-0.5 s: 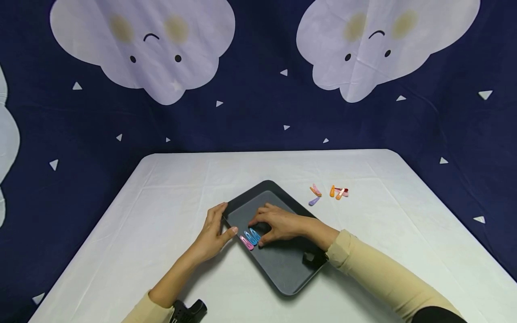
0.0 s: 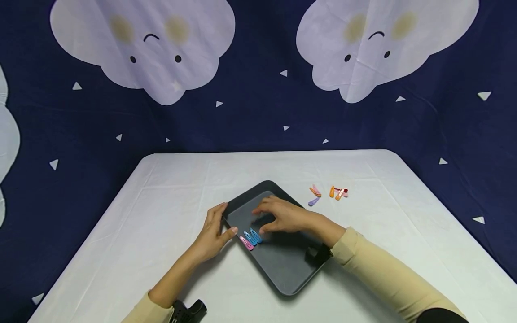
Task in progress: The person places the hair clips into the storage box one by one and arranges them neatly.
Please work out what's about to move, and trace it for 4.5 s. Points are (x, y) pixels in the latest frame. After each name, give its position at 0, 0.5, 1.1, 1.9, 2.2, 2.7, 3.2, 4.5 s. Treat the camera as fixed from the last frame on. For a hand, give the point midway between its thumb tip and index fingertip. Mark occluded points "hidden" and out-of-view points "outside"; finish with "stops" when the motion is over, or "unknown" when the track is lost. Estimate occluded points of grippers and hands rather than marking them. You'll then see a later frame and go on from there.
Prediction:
right hand: (256, 224) (271, 203) (300, 184) (319, 180) (324, 181) (329, 184) (331, 188) (333, 190)

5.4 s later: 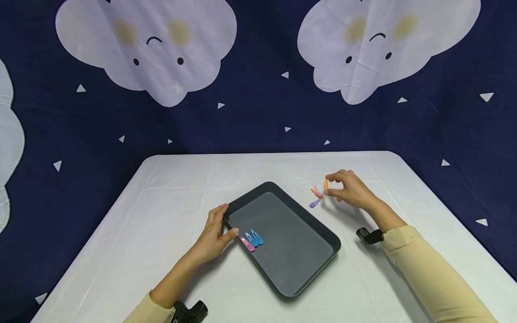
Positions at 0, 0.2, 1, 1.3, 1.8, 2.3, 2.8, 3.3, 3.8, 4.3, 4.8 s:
orange hair clip: (326, 184) (323, 183) (300, 187) (289, 191) (273, 202) (266, 215) (263, 223) (261, 230) stops
right hand: (327, 185) (324, 183) (300, 188) (289, 192) (272, 203) (266, 216) (262, 224) (260, 231) (261, 234) stops

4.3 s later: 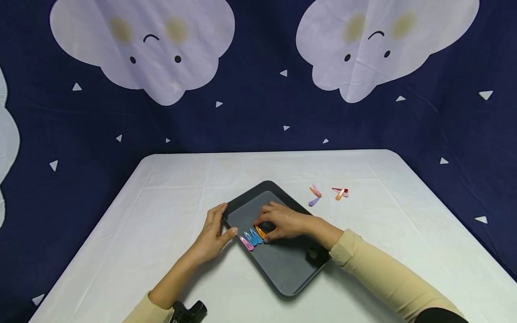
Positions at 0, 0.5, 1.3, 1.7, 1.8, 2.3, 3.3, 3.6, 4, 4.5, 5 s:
right hand: (259, 234) (259, 235) (264, 218) (274, 204) (278, 199) (296, 187) (327, 180) (336, 183) (340, 187) (343, 192) (341, 195)

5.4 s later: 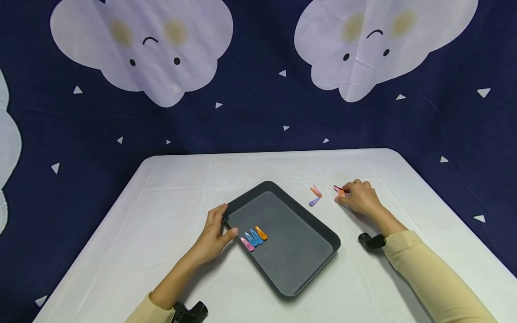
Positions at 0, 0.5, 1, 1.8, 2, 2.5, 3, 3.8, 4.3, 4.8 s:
orange hair clip: (340, 193) (339, 192) (336, 186) (314, 183) (308, 184) (293, 190) (279, 198) (267, 212) (265, 222) (264, 226)
right hand: (342, 194) (340, 192) (336, 187) (314, 185) (309, 186) (293, 193) (279, 199) (266, 213) (264, 222) (263, 227)

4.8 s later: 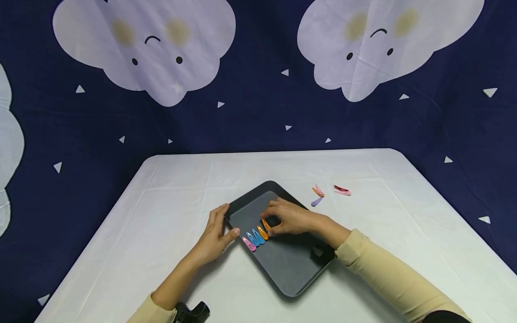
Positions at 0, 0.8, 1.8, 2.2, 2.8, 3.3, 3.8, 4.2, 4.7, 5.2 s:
right hand: (265, 227) (265, 231) (267, 222) (275, 211) (300, 194) (314, 194) (321, 199) (323, 204) (321, 205) (318, 202)

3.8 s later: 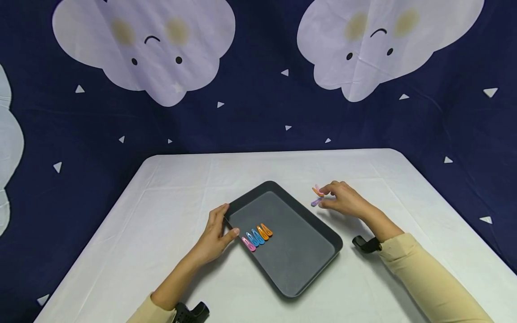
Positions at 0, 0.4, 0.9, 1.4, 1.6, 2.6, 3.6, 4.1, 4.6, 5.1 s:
purple hair clip: (316, 202) (316, 202) (316, 203) (316, 203) (316, 202) (310, 192) (290, 196) (280, 206) (274, 215) (271, 222)
right hand: (321, 199) (323, 204) (321, 205) (317, 202) (317, 202) (310, 191) (290, 196) (279, 206) (272, 215) (270, 224)

